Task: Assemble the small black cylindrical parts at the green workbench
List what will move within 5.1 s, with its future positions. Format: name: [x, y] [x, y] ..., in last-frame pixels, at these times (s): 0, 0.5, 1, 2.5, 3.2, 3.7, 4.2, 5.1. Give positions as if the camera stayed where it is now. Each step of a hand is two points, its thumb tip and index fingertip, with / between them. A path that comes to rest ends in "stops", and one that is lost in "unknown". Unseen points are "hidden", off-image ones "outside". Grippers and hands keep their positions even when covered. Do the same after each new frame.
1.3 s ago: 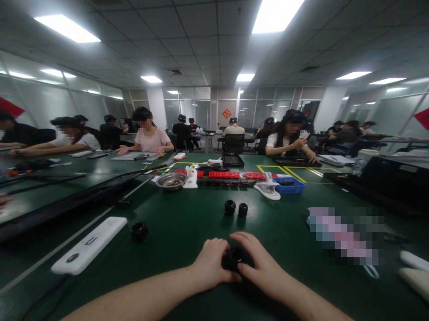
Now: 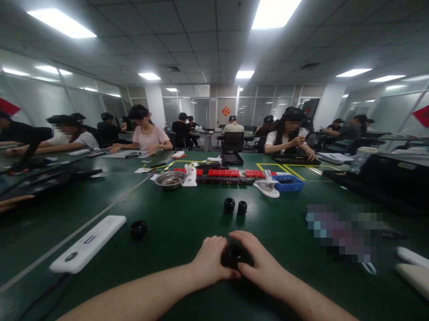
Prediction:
right hand: [242, 263]/[230, 238] [243, 263]/[231, 237] [287, 210]/[285, 196] [232, 267]/[234, 231] [242, 263]/[231, 234] [241, 265]/[231, 234] [239, 268]/[230, 236] [239, 262]/[230, 235]

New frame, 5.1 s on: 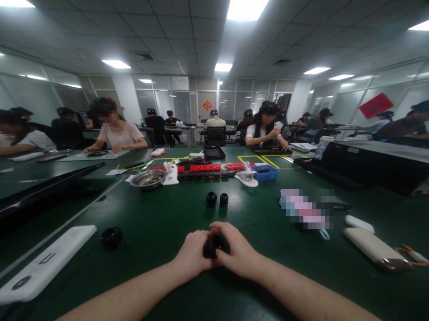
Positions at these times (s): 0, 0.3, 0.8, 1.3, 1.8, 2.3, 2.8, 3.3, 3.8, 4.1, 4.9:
right hand: [220, 251]/[211, 227] [216, 250]/[214, 227] [218, 249]/[213, 228] [219, 250]/[214, 231] [220, 251]/[213, 230] [217, 252]/[214, 233] [218, 250]/[212, 232] [221, 250]/[211, 229] [219, 252]/[211, 235] [218, 252]/[214, 238] [217, 251]/[217, 235]

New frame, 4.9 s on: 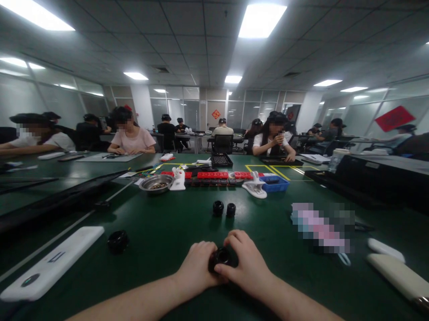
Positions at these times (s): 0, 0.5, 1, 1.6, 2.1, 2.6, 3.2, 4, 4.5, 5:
right hand: [223, 267]/[223, 248] [226, 267]/[219, 252] [229, 268]/[219, 250] [228, 271]/[219, 238] [228, 265]/[223, 241] [224, 265]/[222, 241] [228, 270]/[218, 250] stops

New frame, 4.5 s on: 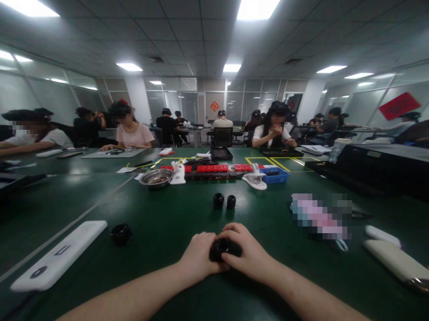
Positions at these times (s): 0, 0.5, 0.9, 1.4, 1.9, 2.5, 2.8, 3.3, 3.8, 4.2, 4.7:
right hand: [227, 258]/[219, 241] [228, 256]/[220, 240] [226, 252]/[222, 240] [225, 252]/[223, 240] [227, 256]/[220, 240] [228, 258]/[217, 232] [228, 256]/[220, 240] [227, 255]/[220, 241] [229, 256]/[218, 237] stops

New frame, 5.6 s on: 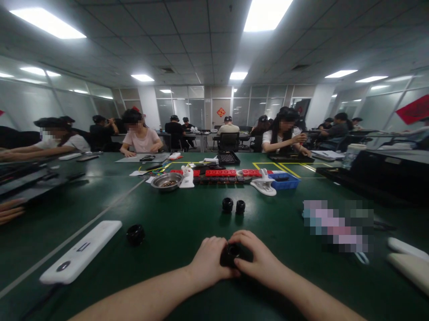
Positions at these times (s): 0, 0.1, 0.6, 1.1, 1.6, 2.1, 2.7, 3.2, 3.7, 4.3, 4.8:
black cylindrical part: [231, 254] [232, 254] [232, 255] [232, 254] [233, 254] [231, 252] [165, 239] [156, 236] stops
black cylindrical part: [227, 205] [227, 205] [227, 205] [227, 205] [227, 205] [227, 205] [227, 205] [227, 205] [227, 205] [222, 221] [235, 259]
left hand: [239, 276]/[229, 253] [239, 277]/[229, 252] [239, 276]/[228, 254] [239, 274]/[227, 256] [237, 270]/[227, 256] [236, 266]/[224, 254] [175, 243]/[160, 246] [168, 244]/[147, 246] [233, 219]/[222, 207] [232, 229]/[221, 226] [241, 276]/[232, 256]
right hand: [240, 261]/[230, 246] [241, 260]/[229, 239] [237, 259]/[231, 237] [234, 260]/[233, 238] [231, 259]/[236, 245] [240, 249]/[235, 228] [239, 253]/[233, 239] [237, 260]/[231, 247] [240, 254]/[234, 247] [247, 237]/[243, 231] [238, 271]/[231, 251]

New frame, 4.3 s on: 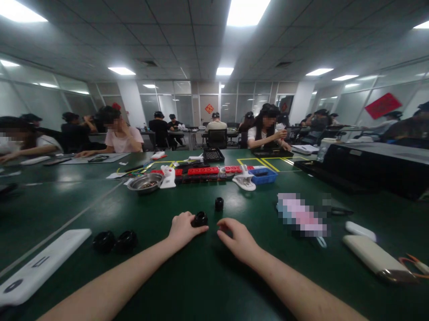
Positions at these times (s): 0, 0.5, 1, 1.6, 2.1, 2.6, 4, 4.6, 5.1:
black cylindrical part: [200, 220] [207, 257] [207, 254] stops
left hand: [208, 227]/[199, 225] [213, 272]/[207, 253] [213, 271]/[208, 253] [214, 274]/[208, 256] [214, 274]/[209, 253] [214, 273]/[209, 252] stops
right hand: [219, 234]/[217, 228] [207, 269]/[201, 249] [209, 263]/[200, 242] [209, 256]/[207, 241] [211, 260]/[204, 247] [212, 264]/[199, 243] [213, 263]/[200, 244] [213, 257]/[206, 230] [211, 258]/[205, 233]

